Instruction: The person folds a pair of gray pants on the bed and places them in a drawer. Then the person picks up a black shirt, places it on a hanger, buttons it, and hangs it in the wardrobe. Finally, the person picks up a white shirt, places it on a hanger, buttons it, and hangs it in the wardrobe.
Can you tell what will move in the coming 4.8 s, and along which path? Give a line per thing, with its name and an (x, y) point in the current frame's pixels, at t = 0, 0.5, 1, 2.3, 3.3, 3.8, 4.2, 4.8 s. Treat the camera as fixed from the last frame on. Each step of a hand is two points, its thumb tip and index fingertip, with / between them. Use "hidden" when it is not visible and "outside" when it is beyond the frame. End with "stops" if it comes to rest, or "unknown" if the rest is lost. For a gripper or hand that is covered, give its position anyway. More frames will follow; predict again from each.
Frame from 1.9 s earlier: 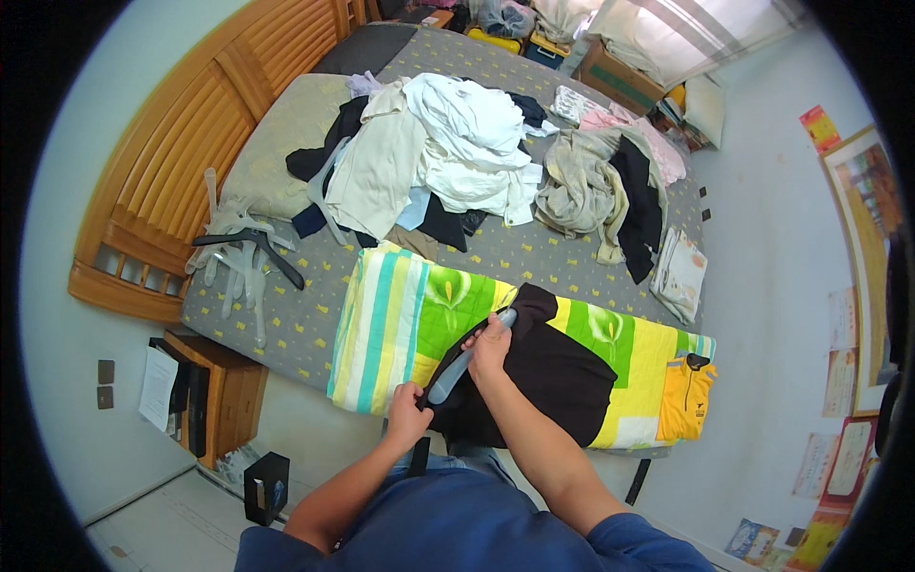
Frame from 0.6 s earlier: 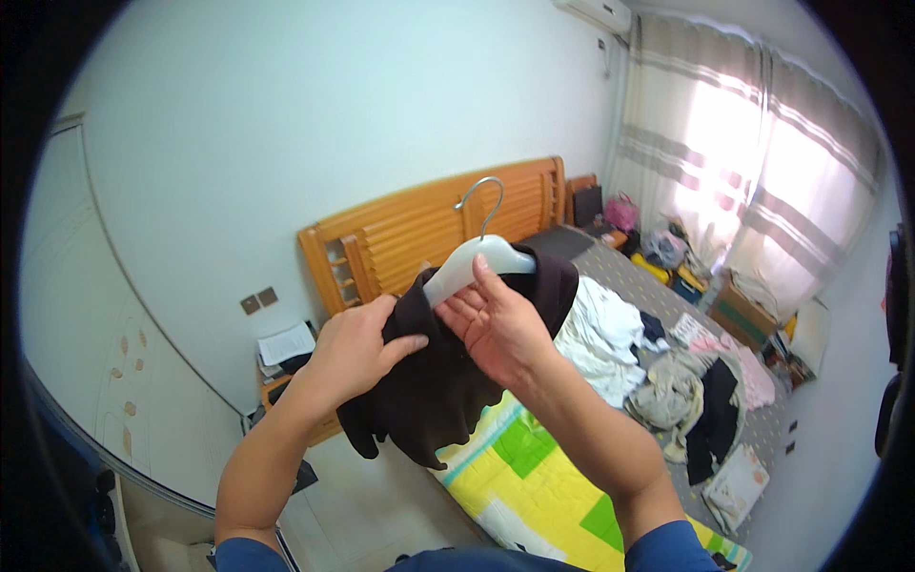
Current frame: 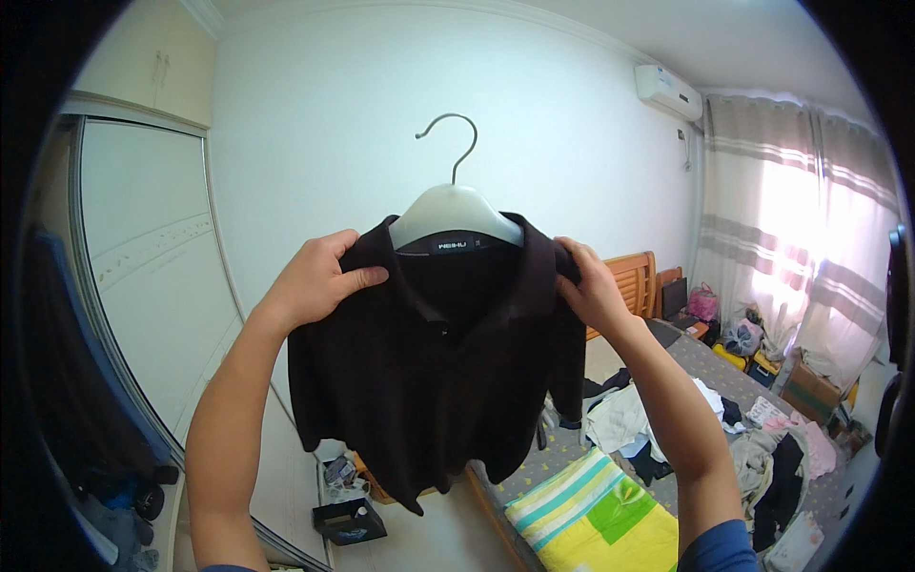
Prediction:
black polo shirt: (436, 365) (524, 463) (766, 537) (647, 551) (636, 564) (632, 570) (631, 567) (633, 563)
pale gray wide hanger: (453, 212) (553, 410) (773, 515) (601, 517) stops
left hand: (384, 275)/(366, 263) (472, 444)/(458, 415) (708, 565)/(706, 544) (616, 553)/(614, 549) stops
right hand: (555, 282)/(557, 241) (640, 438)/(647, 406) (843, 480)/(846, 460) (624, 549)/(629, 545) (627, 553)/(629, 556) (627, 557)/(625, 559) (626, 554)/(629, 554) (627, 552)/(629, 551)

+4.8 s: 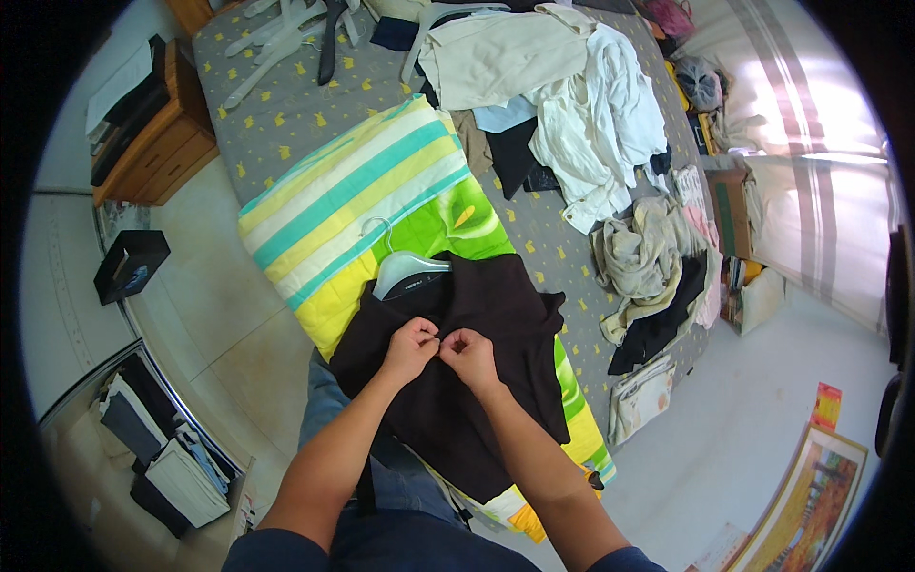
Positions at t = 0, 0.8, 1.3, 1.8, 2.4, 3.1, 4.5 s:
black polo shirt: (450, 372) (452, 373) (452, 363) (447, 398) hidden hidden hidden
pale gray wide hanger: (403, 266) (403, 266) (403, 267) (429, 313) hidden hidden hidden
left hand: (437, 340)/(434, 334) (439, 353)/(432, 341) (384, 330)/(362, 306) (386, 372)/(369, 349) unknown
right hand: (443, 346)/(447, 345) (449, 349)/(446, 352) (423, 298)/(421, 292) (452, 298)/(442, 299) unknown

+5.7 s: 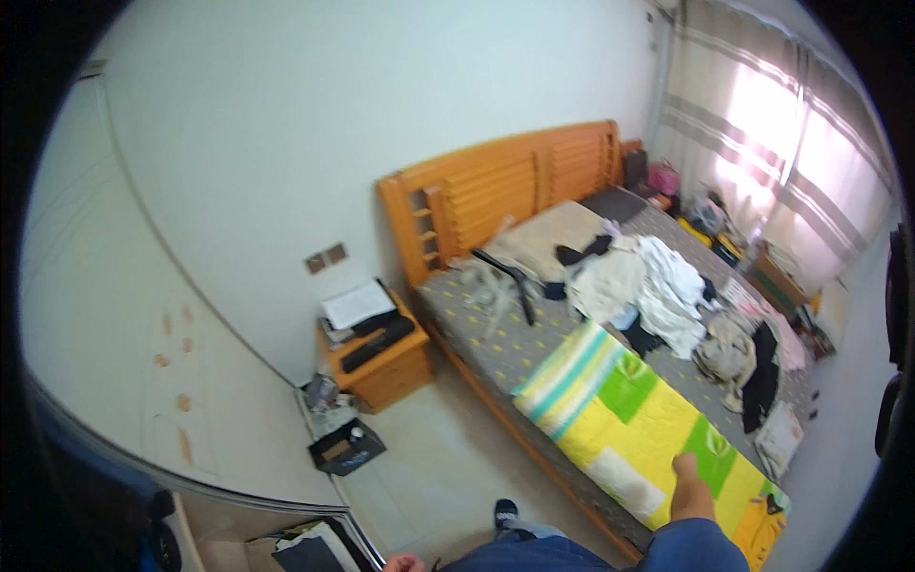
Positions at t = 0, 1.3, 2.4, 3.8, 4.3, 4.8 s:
cream short-sleeved shirt: (606, 283) (606, 283) (621, 287) (610, 399) (694, 344) (735, 273)
left hand: (414, 569)/(408, 562) (606, 367)/(602, 368) (614, 316)/(610, 324) (617, 361)/(612, 363) (691, 279)/(696, 280) (698, 203)/(700, 208)
right hand: (663, 464)/(664, 467) (589, 526)/(586, 531) (621, 489)/(615, 501) (611, 468)/(608, 471) (703, 367)/(698, 357) (794, 268)/(785, 266)

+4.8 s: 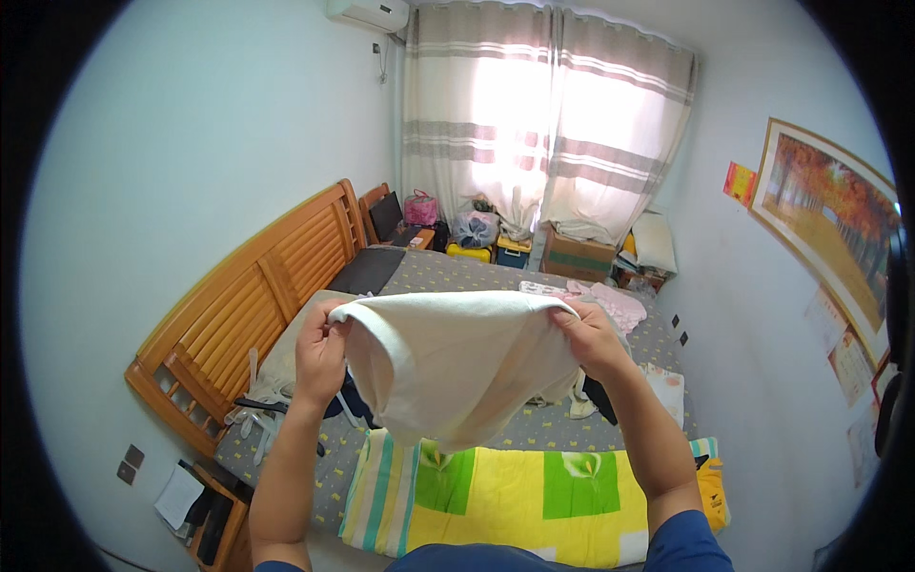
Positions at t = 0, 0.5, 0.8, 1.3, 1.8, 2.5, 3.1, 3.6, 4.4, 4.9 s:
cream short-sleeved shirt: (455, 360) (450, 417) (467, 438) (506, 414) (463, 398) (398, 382) (480, 443) (470, 512) (472, 513) (460, 511)
left hand: (343, 314)/(351, 314) (429, 334)/(431, 342) (446, 414)/(445, 408) (488, 473)/(467, 439) (450, 307)/(445, 313) (391, 264)/(380, 277) (278, 391)/(277, 417) (411, 483)/(395, 466) (417, 551)/(407, 543) (360, 491)/(358, 492)
right hand: (552, 311)/(535, 313) (472, 450)/(495, 415) (537, 388)/(528, 383) (530, 368)/(520, 363) (573, 399)/(545, 389) (439, 448)/(446, 431) (668, 406)/(671, 420) (528, 478)/(547, 469) (522, 555)/(531, 543) (488, 564)/(498, 558)

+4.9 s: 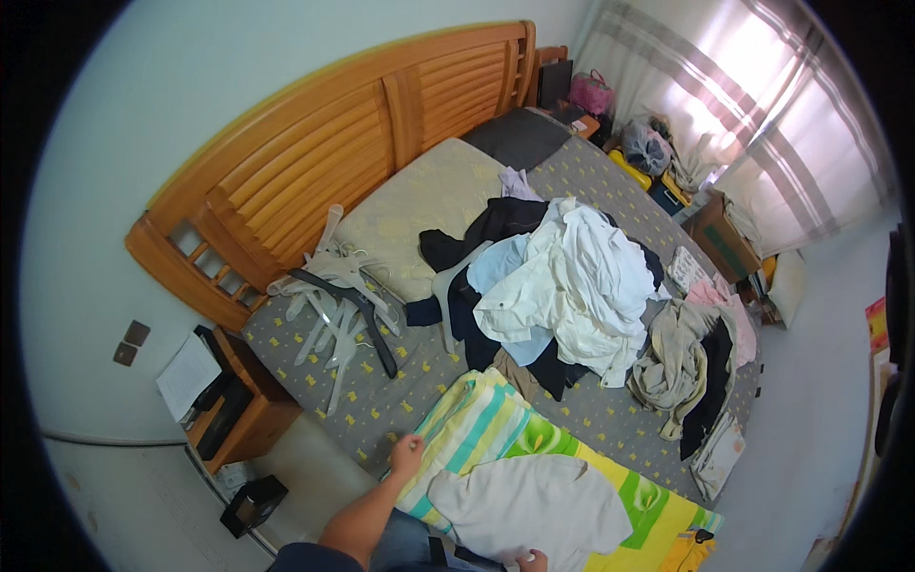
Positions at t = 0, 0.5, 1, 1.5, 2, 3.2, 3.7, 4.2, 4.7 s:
cream short-sleeved shirt: (532, 508) (532, 508) (532, 508) (532, 508) (538, 517) (544, 529) (541, 535) outside outside
translucent white hanger: (440, 283) (447, 286) (515, 309) (641, 530) (650, 506) (596, 494) (586, 510) outside outside
left hand: (423, 441)/(420, 438) (467, 343)/(454, 340) (516, 380)/(501, 377) (558, 559)/(556, 543) (535, 460)/(520, 454) (508, 474)/(515, 471) (539, 491)/(536, 488) (570, 568)/(565, 555) outside
right hand: (514, 553)/(524, 548) (492, 567)/(497, 565) (508, 557)/(516, 549) (617, 525)/(611, 521) (632, 506)/(630, 498) (580, 495)/(576, 481) (578, 512)/(580, 496) (605, 568)/(605, 546) outside

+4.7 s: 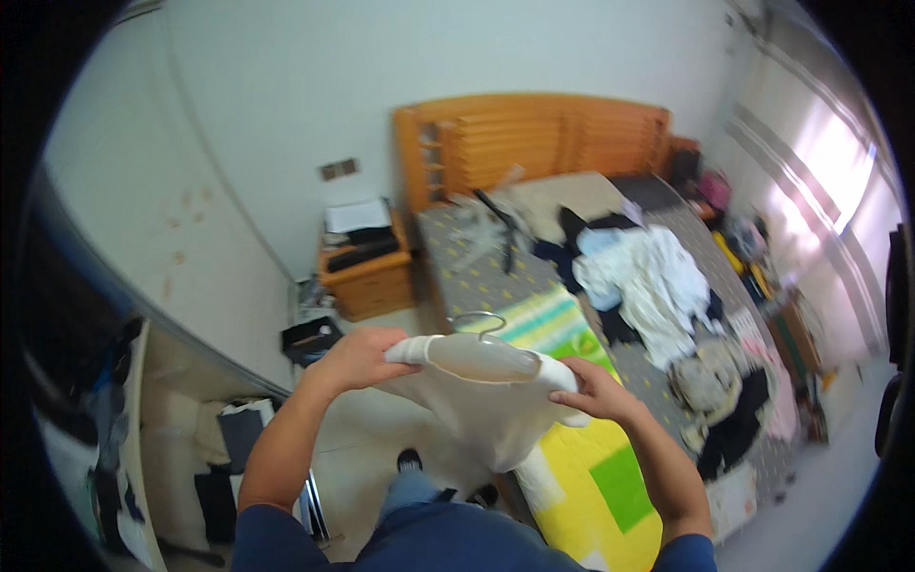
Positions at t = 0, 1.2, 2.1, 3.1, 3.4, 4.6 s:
cream short-sleeved shirt: (486, 408) (82, 422) hidden hidden hidden hidden
right hand: (552, 403)/(551, 370) (67, 338)/(48, 312) unknown

